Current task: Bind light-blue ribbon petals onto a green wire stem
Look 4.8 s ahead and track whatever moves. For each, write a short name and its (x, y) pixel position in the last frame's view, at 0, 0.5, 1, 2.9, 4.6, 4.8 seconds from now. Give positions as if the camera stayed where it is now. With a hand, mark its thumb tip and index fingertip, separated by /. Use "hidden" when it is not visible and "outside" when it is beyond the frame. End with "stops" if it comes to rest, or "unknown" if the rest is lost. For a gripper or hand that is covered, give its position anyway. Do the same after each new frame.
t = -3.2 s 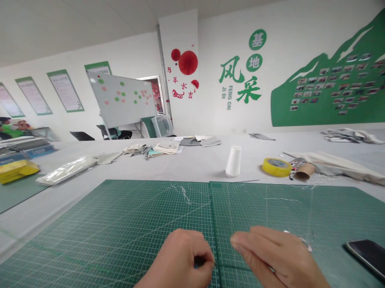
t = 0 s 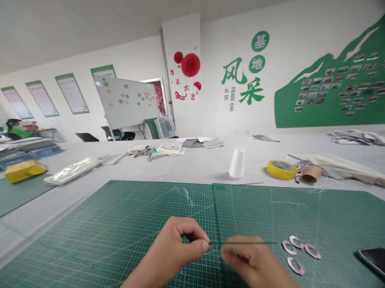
green wire stem with light-blue ribbon petals: (212, 244) (205, 233) (216, 268) (217, 261) (211, 248) (214, 257)
left hand: (208, 247)/(210, 257) (201, 236)/(203, 244) (205, 268)/(212, 280) (206, 263)/(211, 278) (203, 247)/(206, 261) (204, 258)/(202, 273)

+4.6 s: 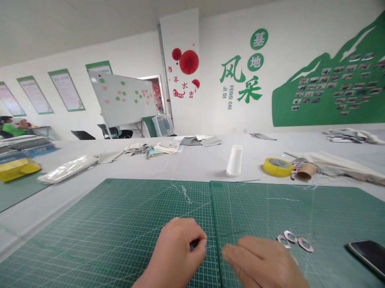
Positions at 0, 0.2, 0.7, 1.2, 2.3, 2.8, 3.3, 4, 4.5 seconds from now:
green wire stem with light-blue ribbon petals: (208, 243) (210, 252) (216, 275) (207, 232) (218, 281) (209, 235) (214, 253) (217, 274) (207, 234)
left hand: (200, 243)/(202, 256) (200, 253)/(198, 268) (207, 274)/outside (204, 232)/(205, 242) (209, 278)/outside (205, 237)/(207, 247) (204, 254)/(211, 270) (209, 273)/(218, 287) (201, 236)/(204, 247)

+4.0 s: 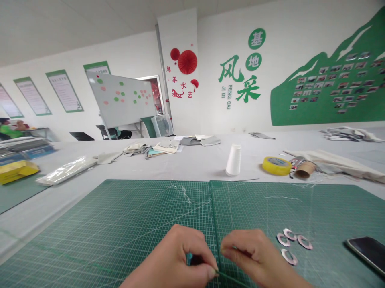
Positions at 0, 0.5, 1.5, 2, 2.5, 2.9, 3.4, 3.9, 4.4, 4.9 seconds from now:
green wire stem with light-blue ribbon petals: (218, 272) (207, 233) (214, 249) (209, 235) (213, 252) (216, 273) (209, 237) (209, 240) (217, 268) (212, 238)
left hand: (209, 271)/(218, 285) (201, 235)/(204, 246) (210, 251)/(214, 258) (204, 237)/(207, 247) (203, 251)/(205, 268) (207, 270)/outside (205, 240)/(208, 249) (201, 240)/(205, 252) (204, 266)/(211, 281) (209, 241)/(211, 250)
right hand: (222, 249)/(229, 269) (227, 259)/(224, 278) (221, 246)/(227, 268) (227, 256)/(225, 275) (231, 242)/(232, 263) (224, 241)/(231, 262) (219, 253)/(223, 277) unknown

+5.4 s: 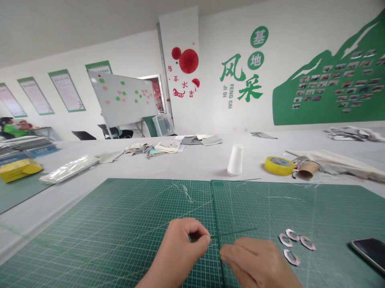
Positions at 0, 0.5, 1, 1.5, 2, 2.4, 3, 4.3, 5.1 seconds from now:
green wire stem with light-blue ribbon petals: (212, 237) (219, 259) (217, 246) (212, 236) (217, 250) (222, 273) (214, 237) (216, 245) (215, 244)
left hand: (206, 239)/(209, 249) (211, 258)/(210, 276) (214, 247)/(217, 256) (210, 240)/(212, 250) (207, 252)/(213, 269) (215, 271)/(225, 285) (211, 241)/(213, 250) (213, 248)/(216, 257) (206, 243)/(212, 257)
right hand: (231, 251)/(232, 274) (229, 241)/(234, 262) (221, 247)/(231, 269) (227, 255)/(226, 275) (229, 243)/(232, 264) (225, 248)/(233, 267) (223, 259)/(226, 280) (221, 246)/(229, 269) (231, 245)/(232, 266)

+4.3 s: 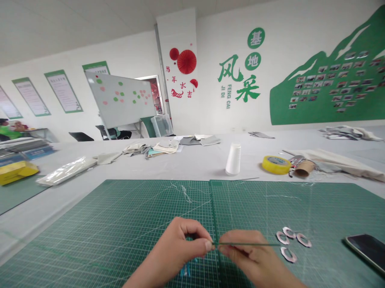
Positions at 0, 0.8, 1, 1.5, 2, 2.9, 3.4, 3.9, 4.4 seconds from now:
green wire stem with light-blue ribbon petals: (214, 244) (213, 243) (216, 256) (216, 244) (212, 235) (218, 272) (213, 240) (210, 234) (217, 259)
left hand: (211, 247)/(214, 255) (204, 242)/(210, 256) (208, 254)/(213, 271) (212, 247)/(215, 256) (210, 237)/(210, 246) (209, 271)/(218, 285) (210, 243)/(212, 252) (204, 235)/(207, 244) (209, 257)/(214, 275)
right hand: (219, 244)/(227, 267) (228, 243)/(230, 264) (228, 242)/(231, 261) (222, 244)/(228, 264) (227, 253)/(223, 271) (224, 248)/(228, 266) (218, 252)/(224, 272) (222, 253)/(224, 273) (226, 244)/(230, 263)

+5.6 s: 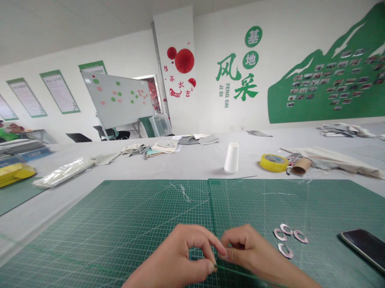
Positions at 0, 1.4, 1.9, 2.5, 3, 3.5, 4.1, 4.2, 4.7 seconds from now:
green wire stem with light-blue ribbon petals: (217, 266) (206, 232) (205, 229) (206, 231) (205, 230) (208, 238) (215, 271) (216, 261) (200, 224)
left hand: (214, 269)/(220, 278) (205, 237)/(204, 241) (203, 232)/(203, 238) (204, 235)/(205, 241) (203, 232)/(200, 240) (202, 243)/(209, 255) (212, 270)/(224, 284) (215, 260)/(220, 271) (198, 225)/(198, 234)
right hand: (217, 254)/(226, 268) (223, 248)/(209, 220) (216, 247)/(209, 259) (232, 243)/(221, 249) (230, 253)/(213, 247) unknown

